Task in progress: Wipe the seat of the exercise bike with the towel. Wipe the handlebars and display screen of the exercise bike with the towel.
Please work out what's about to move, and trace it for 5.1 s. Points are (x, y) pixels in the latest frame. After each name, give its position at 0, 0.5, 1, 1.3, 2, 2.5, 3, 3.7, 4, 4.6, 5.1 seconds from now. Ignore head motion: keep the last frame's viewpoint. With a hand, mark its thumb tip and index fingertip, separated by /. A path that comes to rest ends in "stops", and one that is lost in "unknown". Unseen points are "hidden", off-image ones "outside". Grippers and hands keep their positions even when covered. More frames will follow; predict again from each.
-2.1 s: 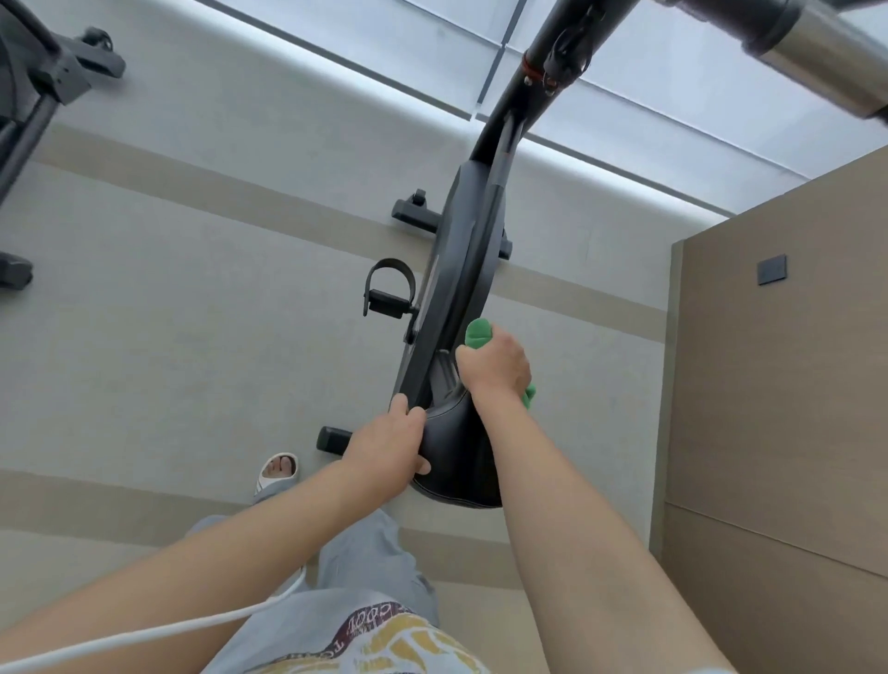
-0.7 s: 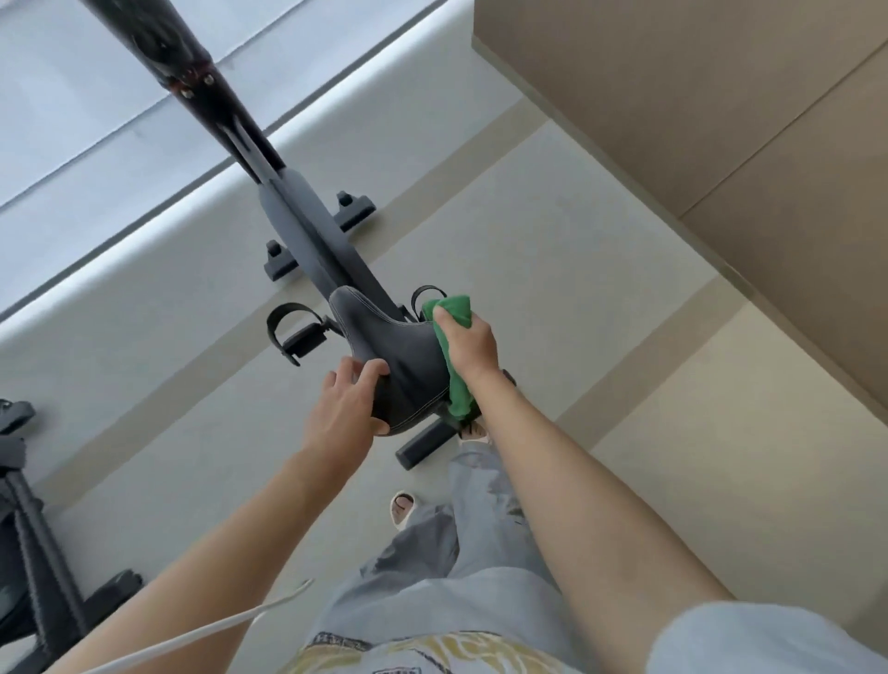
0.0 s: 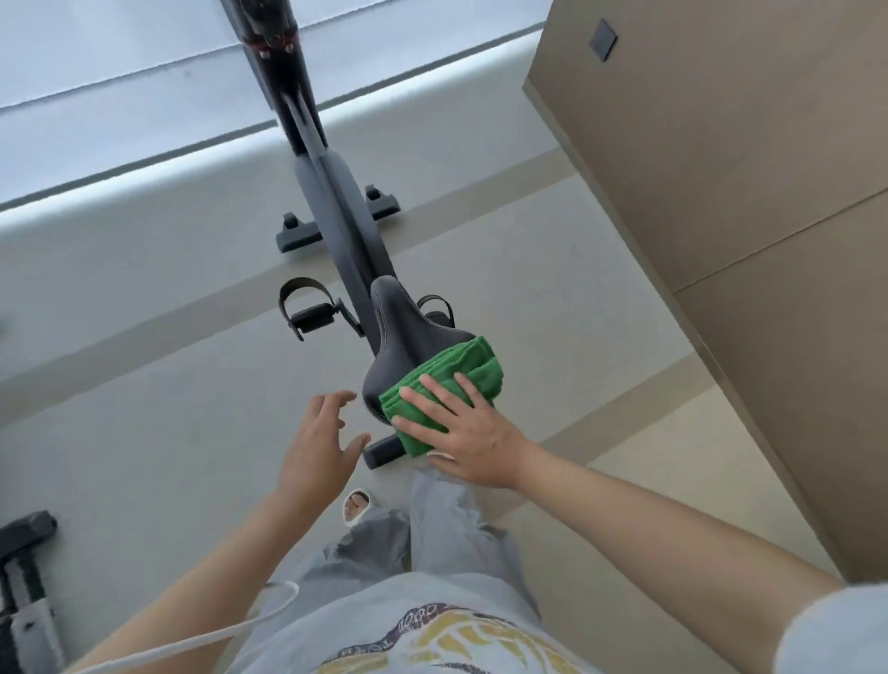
green towel: (444, 391) (453, 382) (418, 395) (410, 386) (437, 376) (425, 321) (445, 356) (290, 457) (57, 492) outside outside
left hand: (367, 434)/(354, 398) (344, 445)/(335, 419) (332, 440)/(324, 415) (322, 448)/(315, 420) (406, 436)/(400, 398) (399, 417)/(393, 395) (401, 414)/(393, 396) (214, 497)/(215, 455) (90, 546)/(58, 484) outside outside
right hand: (425, 451)/(401, 411) (443, 410)/(407, 360) (372, 427)/(373, 352) (352, 413)/(354, 359) (410, 367)/(454, 323) (382, 297)/(397, 309) (401, 334)/(433, 314) (262, 432)/(280, 411) (3, 471)/(36, 451) outside outside

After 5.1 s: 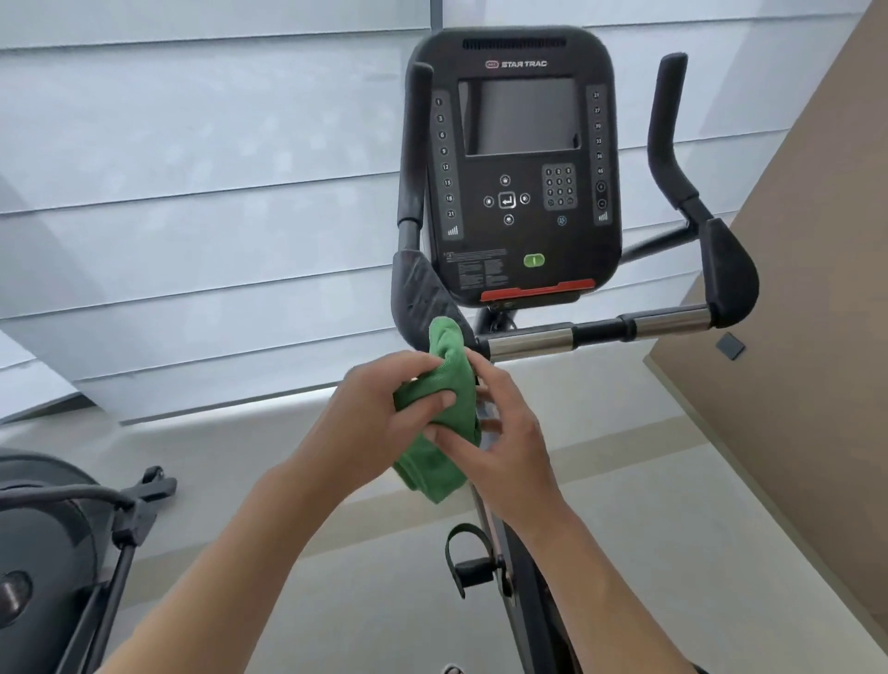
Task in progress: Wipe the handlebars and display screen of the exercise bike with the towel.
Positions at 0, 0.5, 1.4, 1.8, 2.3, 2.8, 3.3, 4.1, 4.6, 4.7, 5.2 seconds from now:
green towel: (438, 414) (448, 309) (392, 308) (399, 288) (393, 300) (426, 362) (404, 308) (416, 314) (432, 333) (436, 348) (414, 285)
left hand: (445, 399)/(450, 383) (375, 276)/(384, 275) (364, 276)/(383, 255) (334, 266)/(352, 246) (329, 278)/(348, 264) (393, 281)/(391, 270) (392, 286)/(388, 278) (398, 300)/(391, 279) (398, 300)/(384, 284) (398, 300)/(384, 286) (395, 303)/(388, 292)
right hand: (431, 422)/(465, 349) (457, 309)/(478, 253) (391, 299)/(433, 276) (384, 236)/(429, 240) (393, 253)/(423, 244) (433, 382)/(443, 321) (413, 254)/(437, 243) (429, 291)/(437, 255) (429, 341)/(434, 290) (430, 368)/(427, 317) (418, 246)/(419, 219)

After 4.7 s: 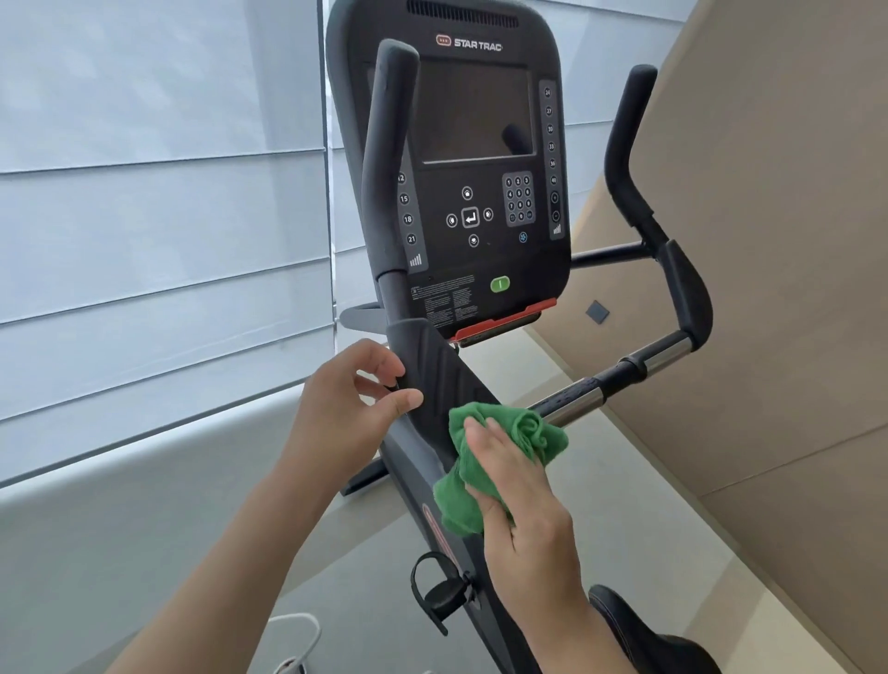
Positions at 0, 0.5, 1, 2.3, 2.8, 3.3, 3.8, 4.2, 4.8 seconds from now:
green towel: (491, 459) (444, 376) (426, 385) (421, 227) (396, 104) (393, 115) (377, 116) (375, 110) (373, 118)
left hand: (418, 395)/(398, 381) (408, 396)/(406, 390) (403, 395)/(402, 396) (339, 296)/(332, 297) (369, 249)/(365, 242) (382, 261)/(370, 248) (382, 259)/(370, 257) (381, 259)/(369, 259) (384, 273)/(370, 273)
right hand: (479, 480)/(476, 422) (440, 321)/(436, 283) (413, 326)/(400, 294) (414, 194)/(412, 144) (373, 68)/(370, 19) (320, 47)/(374, 83) (338, 22)/(381, 65) (335, 22)/(364, 60) (368, 49)/(389, 3)

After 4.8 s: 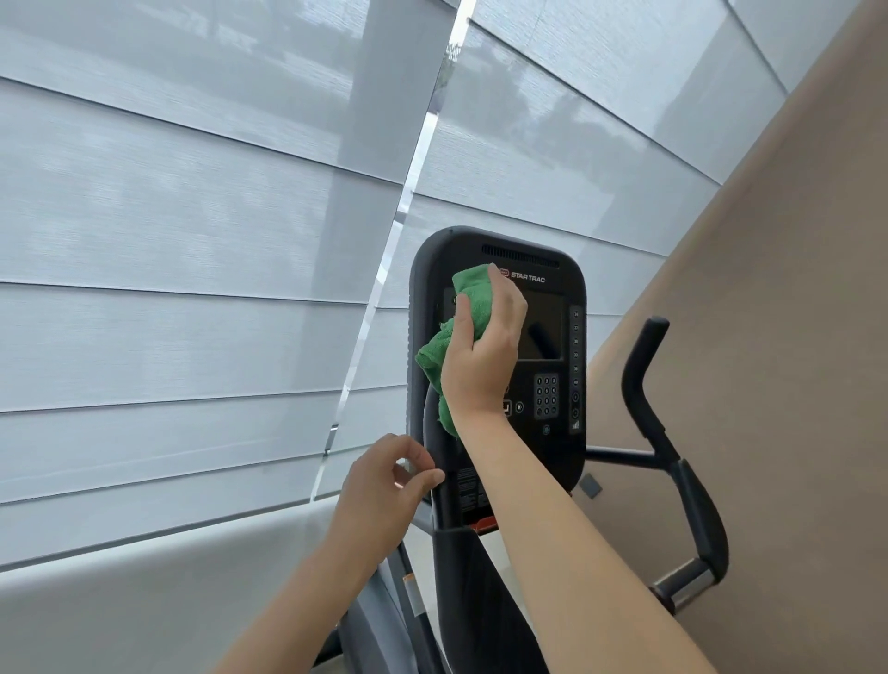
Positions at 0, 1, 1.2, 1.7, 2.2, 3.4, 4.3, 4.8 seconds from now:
green towel: (458, 342) (488, 425) (480, 315) (461, 376) (433, 485) (456, 436) (447, 416) (445, 459)
left hand: (439, 471)/(427, 471) (414, 480)/(402, 480) (396, 471)/(382, 472) (363, 479)/(350, 484) (345, 491)/(332, 496) (422, 493)/(420, 495) (463, 347)/(512, 303) (452, 333)/(503, 305)
right hand: (467, 298)/(489, 270) (485, 391)/(494, 362) (470, 320)/(482, 280) (390, 393)/(420, 407) (396, 485)/(424, 517) (453, 390)/(465, 404) (458, 374)/(474, 362) (446, 397)/(455, 390)

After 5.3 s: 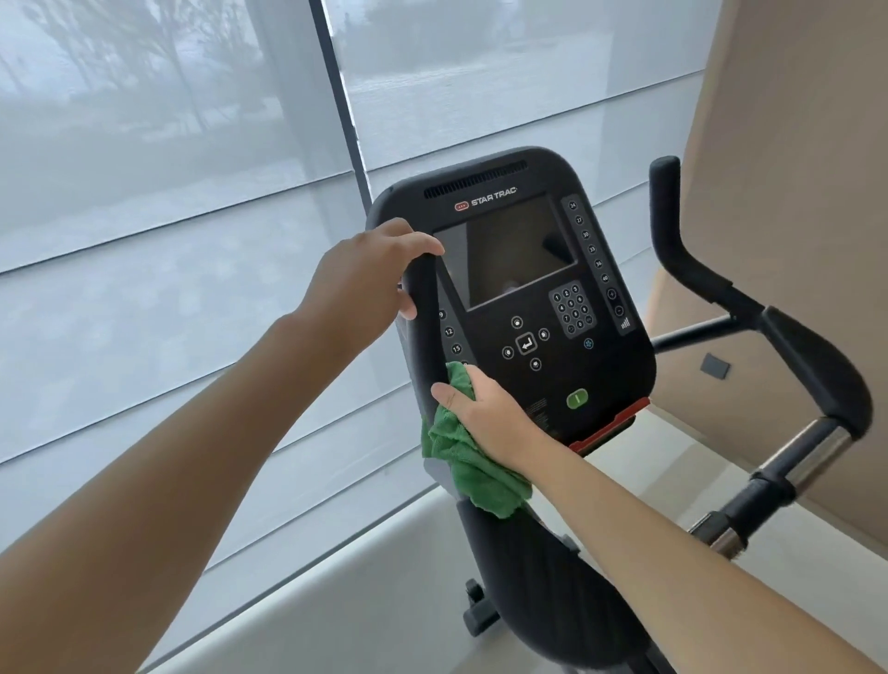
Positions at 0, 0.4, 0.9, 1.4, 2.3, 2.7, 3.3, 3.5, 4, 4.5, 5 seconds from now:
green towel: (468, 446) (480, 524) (435, 446) outside (527, 571) (542, 598) (688, 612) (693, 578) (761, 558) (816, 485) (800, 524)
left hand: (406, 307)/(439, 249) (396, 302)/(438, 248) (384, 312)/(431, 251) (410, 586)/(424, 553) (407, 581)/(430, 585) (424, 601)/(457, 595) (579, 577)/(609, 581) (565, 580)/(595, 581) (566, 574)/(595, 583) (590, 557)/(605, 589) (588, 568)/(610, 573)
right hand: (435, 384)/(440, 392) (435, 470)/(451, 434) (428, 458)/(414, 398) (553, 651)/(544, 570) (450, 465)/(480, 424) (495, 532)/(497, 464) (646, 566)/(635, 517) (630, 590)/(619, 579) (686, 517)/(706, 546) (771, 451)/(768, 462) (709, 500)/(723, 532)

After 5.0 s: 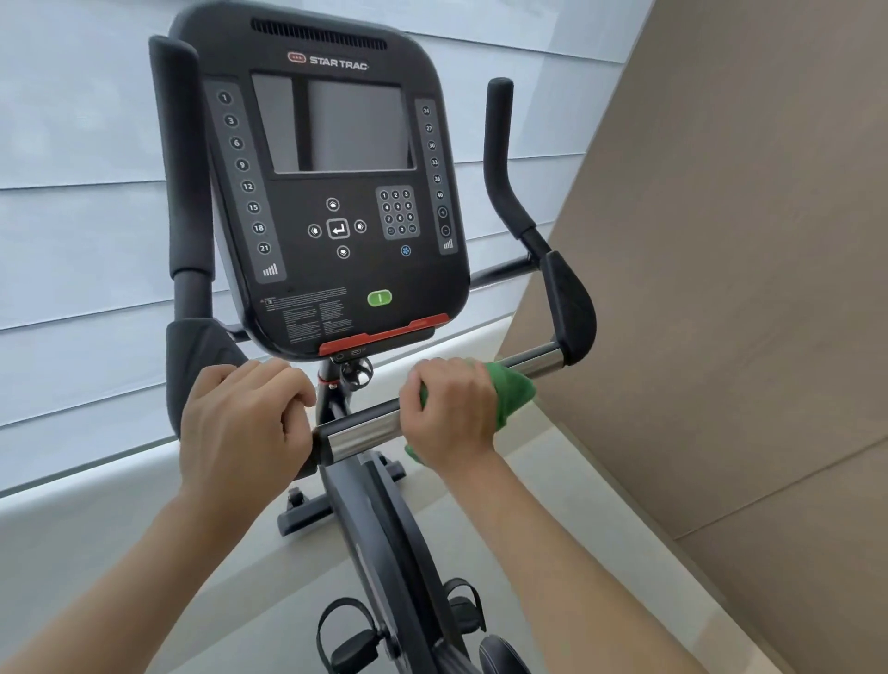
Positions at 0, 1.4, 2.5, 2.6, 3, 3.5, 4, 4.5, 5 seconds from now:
green towel: (480, 400) (458, 419) (379, 429) (388, 447) (382, 426) (520, 384) (535, 391) (472, 405) (463, 399)
left hand: (272, 396)/(295, 406) (272, 397)/(290, 404) (264, 402)/(286, 408) (264, 402)/(285, 406) (278, 402)/(302, 408) (432, 429)/(400, 410) (385, 424)/(383, 415) stops
right hand: (421, 373)/(422, 399) (450, 427)/(450, 406) (348, 450)/(348, 425) (353, 464)/(345, 434) (354, 440)/(351, 423) (522, 387)/(514, 364) (530, 394)/(517, 376) (445, 413)/(452, 397) (441, 398)/(448, 391)

